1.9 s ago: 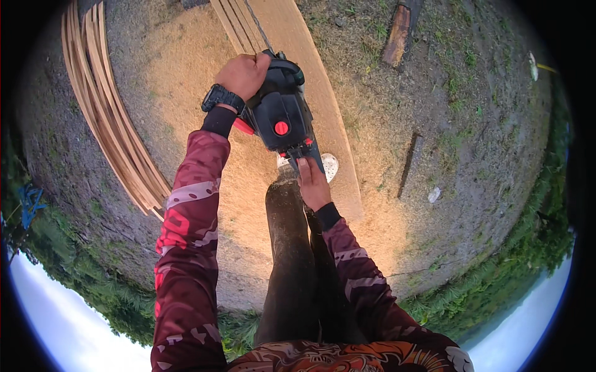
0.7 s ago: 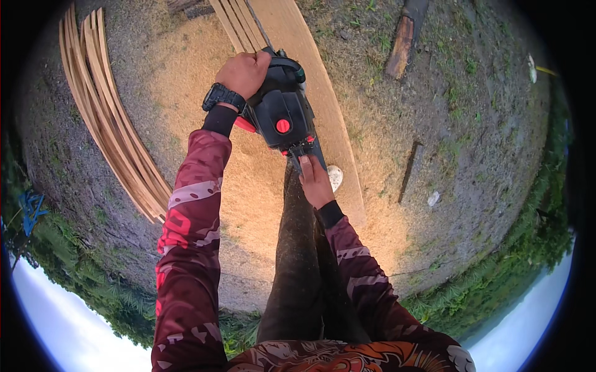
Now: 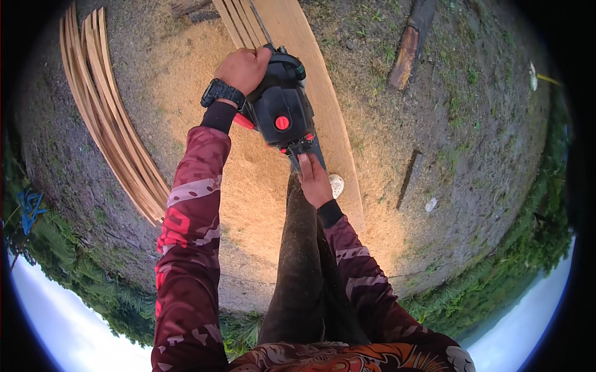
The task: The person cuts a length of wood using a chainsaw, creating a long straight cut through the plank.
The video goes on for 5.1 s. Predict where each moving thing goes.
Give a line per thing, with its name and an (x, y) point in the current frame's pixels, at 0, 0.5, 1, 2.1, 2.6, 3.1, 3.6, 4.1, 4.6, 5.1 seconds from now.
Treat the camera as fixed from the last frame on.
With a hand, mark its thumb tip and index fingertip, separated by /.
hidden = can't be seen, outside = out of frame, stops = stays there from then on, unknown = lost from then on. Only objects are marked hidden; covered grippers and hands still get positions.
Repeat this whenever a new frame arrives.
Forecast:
black and red chainsaw: (280, 107) (272, 86) (268, 73) (271, 80) (279, 102) (266, 67) (263, 64) (266, 73) (272, 94) (283, 121)
left hand: (263, 50)/(256, 64) (259, 32)/(247, 42) (249, 23)/(243, 26) (255, 24)/(248, 30) (262, 37)/(250, 55) (249, 9)/(242, 20) (245, 13)/(242, 15) (247, 20)/(244, 22) (253, 32)/(248, 43) (264, 56)/(256, 68)
right hand: (304, 157)/(301, 159) (298, 138)/(295, 140) (293, 124)/(290, 127) (300, 139)/(298, 144) (309, 161)/(304, 165) (293, 122)/(293, 128) (293, 120)/(293, 128) (295, 131)/(295, 137) (303, 153)/(299, 158) (312, 179)/(308, 183)

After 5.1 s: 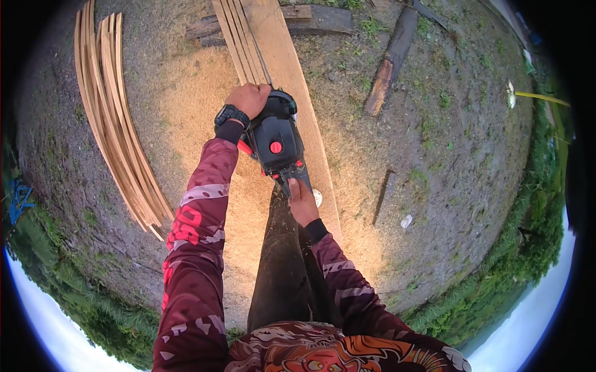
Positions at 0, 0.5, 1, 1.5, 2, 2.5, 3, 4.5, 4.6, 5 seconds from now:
black and red chainsaw: (275, 136) (279, 154) (271, 122) (273, 134) (278, 152) (286, 176) (295, 198) (303, 219) (304, 221) (307, 233)
left hand: (265, 86)/(257, 94) (270, 105)/(263, 113) (262, 76)/(259, 77) (265, 86)/(257, 92) (267, 103)/(260, 109) (278, 129)/(271, 133) (287, 155)/(278, 160) (297, 184)/(290, 185) (297, 186)/(291, 186) (302, 201)/(295, 202)
right hand: (294, 181)/(291, 186) (299, 197)/(295, 203) (291, 170)/(289, 175) (293, 180)/(292, 185) (298, 198)/(295, 202) (305, 217)/(302, 220) (310, 237)/(307, 237) (318, 251)/(315, 249) (318, 252)/(315, 250) (321, 262)/(318, 260)

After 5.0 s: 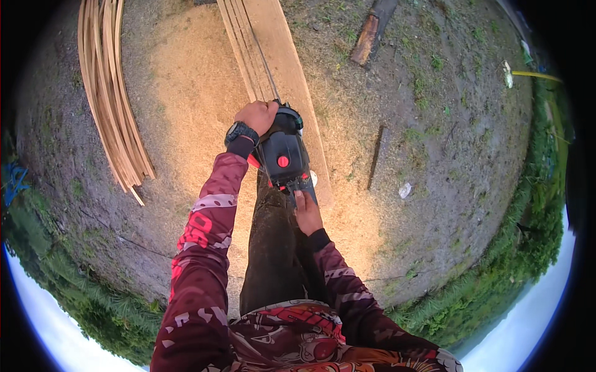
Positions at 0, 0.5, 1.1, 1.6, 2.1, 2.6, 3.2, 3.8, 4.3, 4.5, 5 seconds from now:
black and red chainsaw: (281, 151) (278, 147) (283, 150) (290, 184) (296, 201) (291, 186) (298, 208) (309, 234) (299, 205) (296, 206) (306, 233)
left hand: (273, 104)/(267, 113) (277, 102)/(270, 112) (273, 105)/(265, 113) (282, 140)/(275, 147) (289, 161)/(282, 169) (284, 146)/(277, 153) (295, 179)/(286, 176) (306, 208)/(297, 207) (291, 174)/(287, 170) (290, 173)/(284, 169) (304, 208)/(296, 205)
right hand: (300, 193)/(297, 196) (302, 192)/(299, 195) (297, 193)/(297, 195) (306, 220)/(303, 222) (311, 235)/(309, 235) (306, 223)/(304, 223) (311, 237)/(309, 234) (318, 257)/(315, 255) (312, 236)/(311, 233) (311, 239)/(310, 235) (318, 257)/(316, 253)

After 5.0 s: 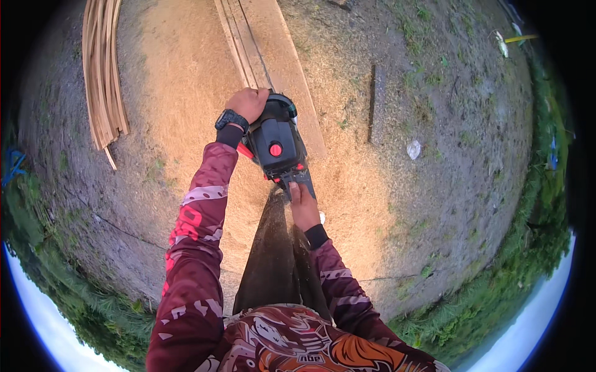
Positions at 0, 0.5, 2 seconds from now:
black and red chainsaw: (274, 139) (286, 171) (298, 206)
left hand: (265, 91)/(258, 99) (275, 124)/(267, 132) (290, 167)/(283, 170)
right hand: (295, 185)/(296, 188) (304, 213)/(303, 214) (314, 242)/(312, 242)

